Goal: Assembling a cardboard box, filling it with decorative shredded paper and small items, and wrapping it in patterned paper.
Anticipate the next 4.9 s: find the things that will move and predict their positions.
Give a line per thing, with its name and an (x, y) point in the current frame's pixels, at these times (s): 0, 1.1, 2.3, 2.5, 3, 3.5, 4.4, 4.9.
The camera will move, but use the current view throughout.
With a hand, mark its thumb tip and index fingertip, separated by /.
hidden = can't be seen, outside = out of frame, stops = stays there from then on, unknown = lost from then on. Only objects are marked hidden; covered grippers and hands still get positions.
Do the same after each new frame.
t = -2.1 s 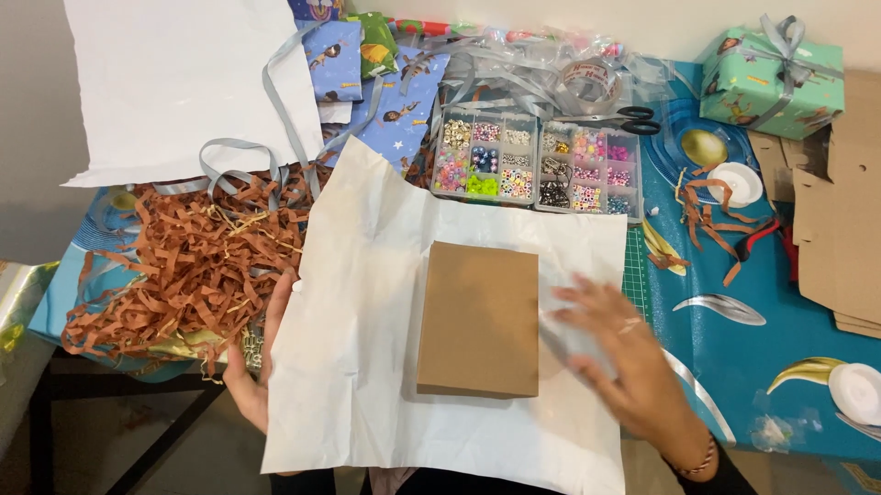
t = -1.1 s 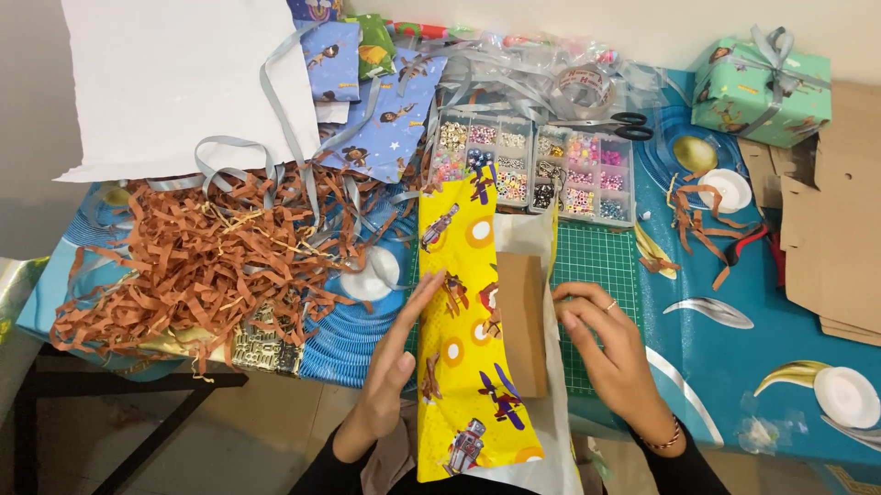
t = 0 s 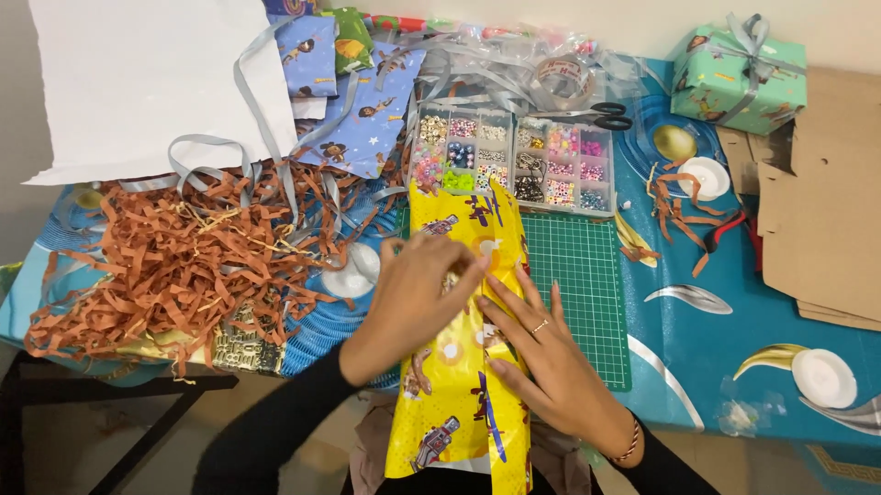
yellow patterned wrapping paper: (461, 337) (456, 338) (426, 346) (433, 335) (459, 328) (454, 326) (458, 335) (457, 333)
left hand: (484, 265)/(468, 276) (536, 196)/(498, 198) (378, 331)/(335, 252) (334, 359)/(335, 265) (448, 412)/(462, 346) (441, 415)/(452, 366) (486, 355)/(472, 268) (487, 373)/(502, 320)
right hand: (489, 357)/(477, 300) (484, 361)/(475, 301) (485, 360)/(474, 301) (481, 360)/(472, 299) (506, 332)/(490, 296) (504, 326)/(515, 301) (503, 320)/(512, 259) (505, 323)/(506, 267)

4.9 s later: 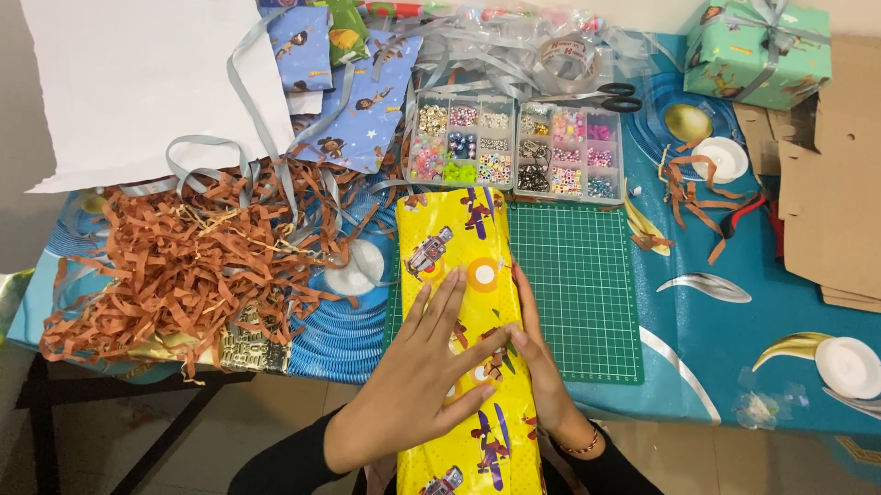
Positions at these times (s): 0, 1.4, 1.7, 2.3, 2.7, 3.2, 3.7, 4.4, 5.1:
yellow patterned wrapping paper: (463, 341) (471, 351) (475, 347) (502, 342) (522, 334) (519, 338) (507, 346) (506, 348) (511, 337)
left hand: (494, 383)/(508, 327) (501, 353)/(486, 279) (420, 304)/(407, 246) (415, 211)/(428, 175) (444, 145)/(455, 193) (445, 155)/(455, 199) (528, 207)/(502, 223) (535, 185)/(501, 203) (531, 167)/(507, 173)
right hand: (512, 330)/(513, 269) (507, 345)/(520, 268) (510, 346)/(525, 268) (535, 337)/(551, 260) (564, 328)/(572, 241) (556, 339)/(590, 247) (536, 341)/(572, 247) (537, 342)/(577, 250) (543, 331)/(578, 257)

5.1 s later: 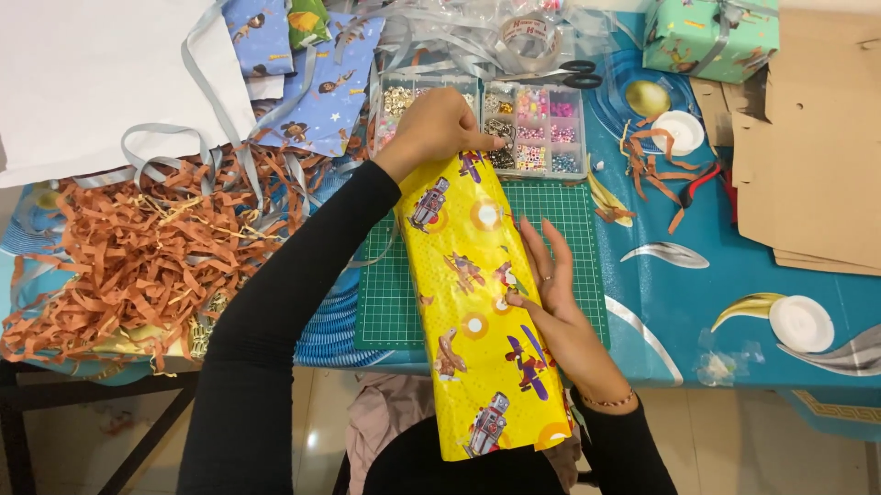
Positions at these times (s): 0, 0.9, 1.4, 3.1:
brown cardboard box: hidden hidden (524, 274) (655, 239)
yellow patterned wrapping paper: (482, 305) (490, 314) (486, 301) outside
left hand: (496, 136)/(474, 143) (499, 132)/(455, 156) (352, 247)/(346, 158) outside
right hand: (509, 295)/(542, 221) (514, 292)/(520, 237) (631, 292)/(627, 273) (702, 303)/(735, 238)

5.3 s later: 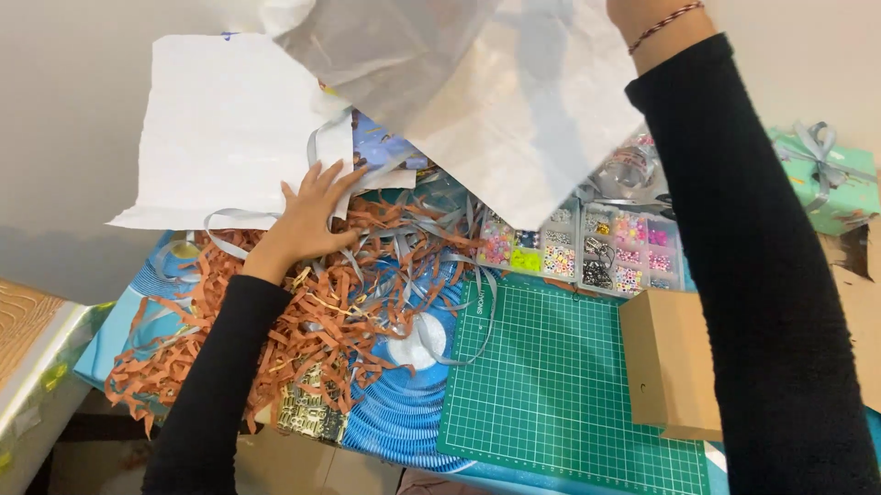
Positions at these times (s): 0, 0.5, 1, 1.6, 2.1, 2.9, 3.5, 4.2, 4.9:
brown cardboard box: (670, 364) (670, 364) (670, 364) (670, 364) (831, 437) outside (660, 452) (613, 370) (642, 400)
blue patterned wrapping paper: hidden (383, 112) (584, 325) (625, 379) (602, 355) (636, 429) (613, 441) (645, 413) (620, 409)
left hand: (360, 230)/(362, 168) (353, 157)/(331, 151) (375, 224)/(347, 260) (506, 494)/(514, 406) outside outside outside (701, 491)/(706, 444) (597, 435)/(622, 390)

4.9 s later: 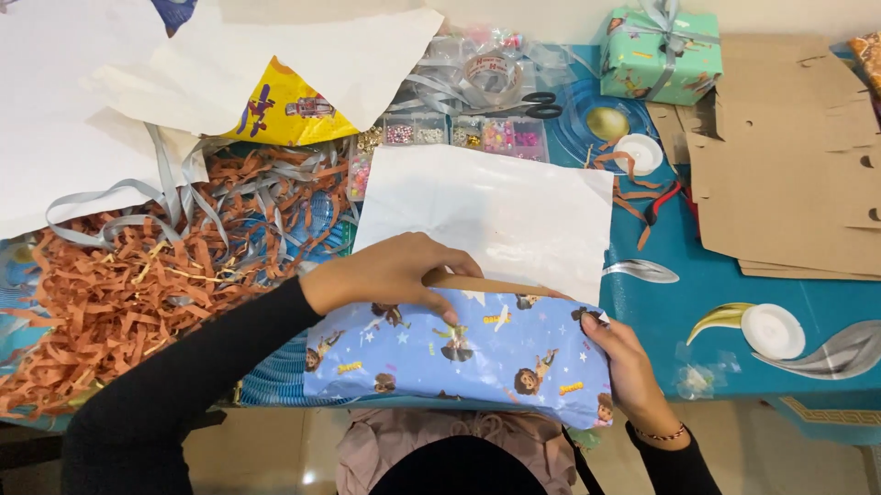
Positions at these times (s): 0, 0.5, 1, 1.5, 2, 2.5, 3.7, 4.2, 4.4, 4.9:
brown cardboard box: (496, 286) (495, 280) (471, 277) (471, 277) hidden hidden hidden hidden hidden hidden
blue patterned wrapping paper: (468, 296) (468, 292) (465, 284) (464, 294) (472, 323) (475, 326) (471, 327) (459, 329) (462, 320) (465, 320)
left hand: (450, 323)/(475, 280) (456, 298)/(472, 276) (452, 171)/(457, 152) (474, 182)/(465, 156) (454, 332)/(455, 334) (452, 394)/(468, 351) (444, 386)/(460, 359) (437, 381)/(452, 356) (438, 378)/(452, 355) (334, 344)/(324, 310)
right hand: (590, 320)/(573, 335) (600, 315)/(613, 289) (462, 395)/(471, 324) (462, 397)/(471, 328) (476, 392)/(487, 338) (481, 396)/(501, 371) (589, 301)/(578, 275) (668, 308)/(665, 300) (478, 389)/(479, 328) (481, 386)/(443, 355)

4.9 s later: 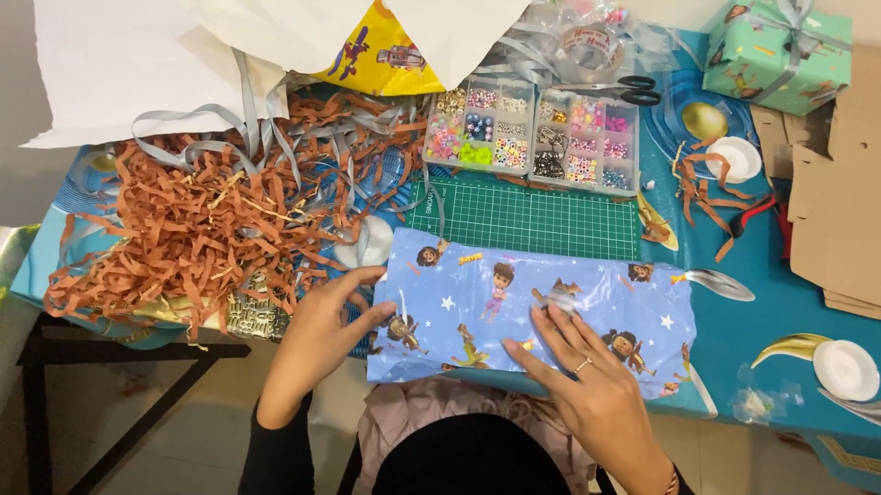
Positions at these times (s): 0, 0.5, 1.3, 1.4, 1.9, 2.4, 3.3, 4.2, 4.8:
blue patterned wrapping paper: (534, 309) (532, 330) (532, 330) (533, 332) (533, 319) (536, 324) (532, 315) (528, 312) (525, 322)
left hand: (394, 310)/(385, 273) (379, 326)/(385, 312) (376, 294)/(384, 303) (377, 291)/(383, 303) (490, 421)/(497, 378) (456, 413)/(485, 383) (490, 427)/(491, 397) (436, 380)/(459, 359) (424, 390)/(418, 372)
right hand: (541, 380)/(508, 341) (560, 385)/(519, 357) (545, 384)/(518, 360) (543, 382)/(519, 363) (545, 387)/(523, 366) (552, 393)/(524, 368) (546, 377)/(521, 350) (569, 379)/(548, 352) (583, 405)/(579, 373)

